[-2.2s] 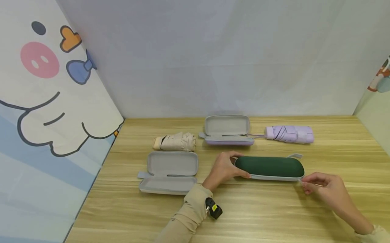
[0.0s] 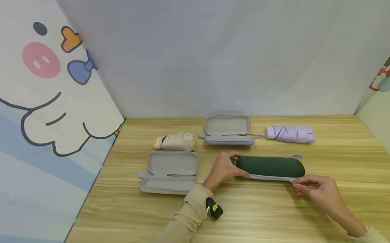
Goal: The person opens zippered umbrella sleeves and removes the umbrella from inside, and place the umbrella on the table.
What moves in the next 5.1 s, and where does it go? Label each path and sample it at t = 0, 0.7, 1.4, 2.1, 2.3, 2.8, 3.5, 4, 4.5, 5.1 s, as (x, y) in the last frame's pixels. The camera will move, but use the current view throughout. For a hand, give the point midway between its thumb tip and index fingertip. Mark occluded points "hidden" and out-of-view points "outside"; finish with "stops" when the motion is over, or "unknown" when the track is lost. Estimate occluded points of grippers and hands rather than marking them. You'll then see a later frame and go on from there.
right hand: (286, 181) (283, 180) (280, 181) (277, 180) (276, 180) (275, 180) (274, 180) (272, 179) (270, 179) (266, 179)

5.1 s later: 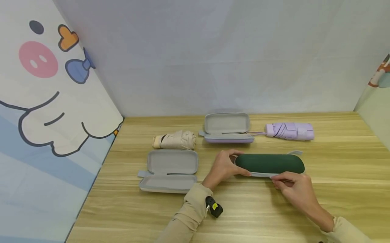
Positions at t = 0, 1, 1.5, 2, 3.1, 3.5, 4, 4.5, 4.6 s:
left hand: (243, 161) (243, 162) (243, 164) (242, 167) (243, 172) (244, 175) (246, 175) stops
right hand: (266, 177) (259, 176) (258, 177) (258, 178) (255, 181) (257, 182) stops

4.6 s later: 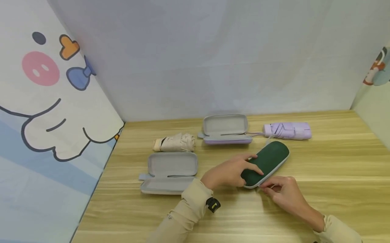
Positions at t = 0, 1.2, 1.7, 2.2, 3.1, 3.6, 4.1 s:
left hand: (247, 174) (251, 179) (256, 181) (260, 183) (266, 185) (270, 184) (274, 184)
right hand: (256, 184) (260, 189) (265, 190) (268, 192) (275, 194) (277, 197) (279, 201)

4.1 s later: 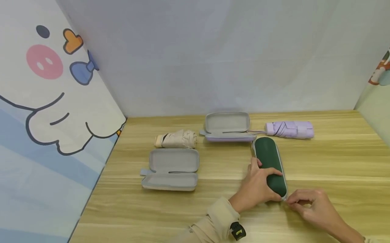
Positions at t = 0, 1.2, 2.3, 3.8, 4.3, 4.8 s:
dark green zippered umbrella case: (271, 167) (274, 169) (274, 176) (257, 161) (252, 161) (252, 161)
left hand: (275, 182) (265, 158) (256, 160) (235, 156) (230, 156) (230, 156)
right hand: (280, 200) (282, 202) (297, 196) (282, 161) (278, 160) (278, 161)

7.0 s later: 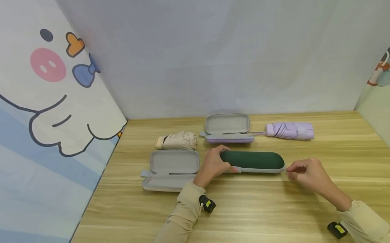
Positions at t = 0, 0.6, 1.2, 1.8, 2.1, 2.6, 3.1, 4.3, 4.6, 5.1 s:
right hand: (280, 171) (275, 172) (274, 171) (274, 171) (271, 170) (266, 171) (263, 171) (250, 171) (247, 170) (241, 171)

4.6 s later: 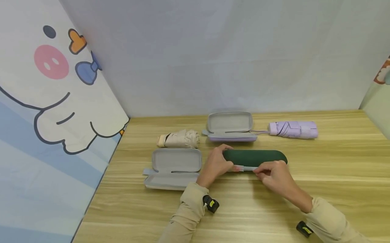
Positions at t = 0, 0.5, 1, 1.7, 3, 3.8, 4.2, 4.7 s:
dark green zippered umbrella case: (255, 160) (255, 160) (255, 160) (252, 160) (256, 177) (255, 173) stops
dark green folded umbrella: hidden hidden hidden hidden (254, 163) (252, 162) (254, 161) (262, 158)
left hand: (231, 156) (232, 156) (233, 157) (230, 154) (226, 186) (228, 178) (228, 176) (228, 175)
right hand: (249, 170) (244, 170) (241, 170) (255, 154) (263, 163) (260, 159) (262, 157) (275, 154)

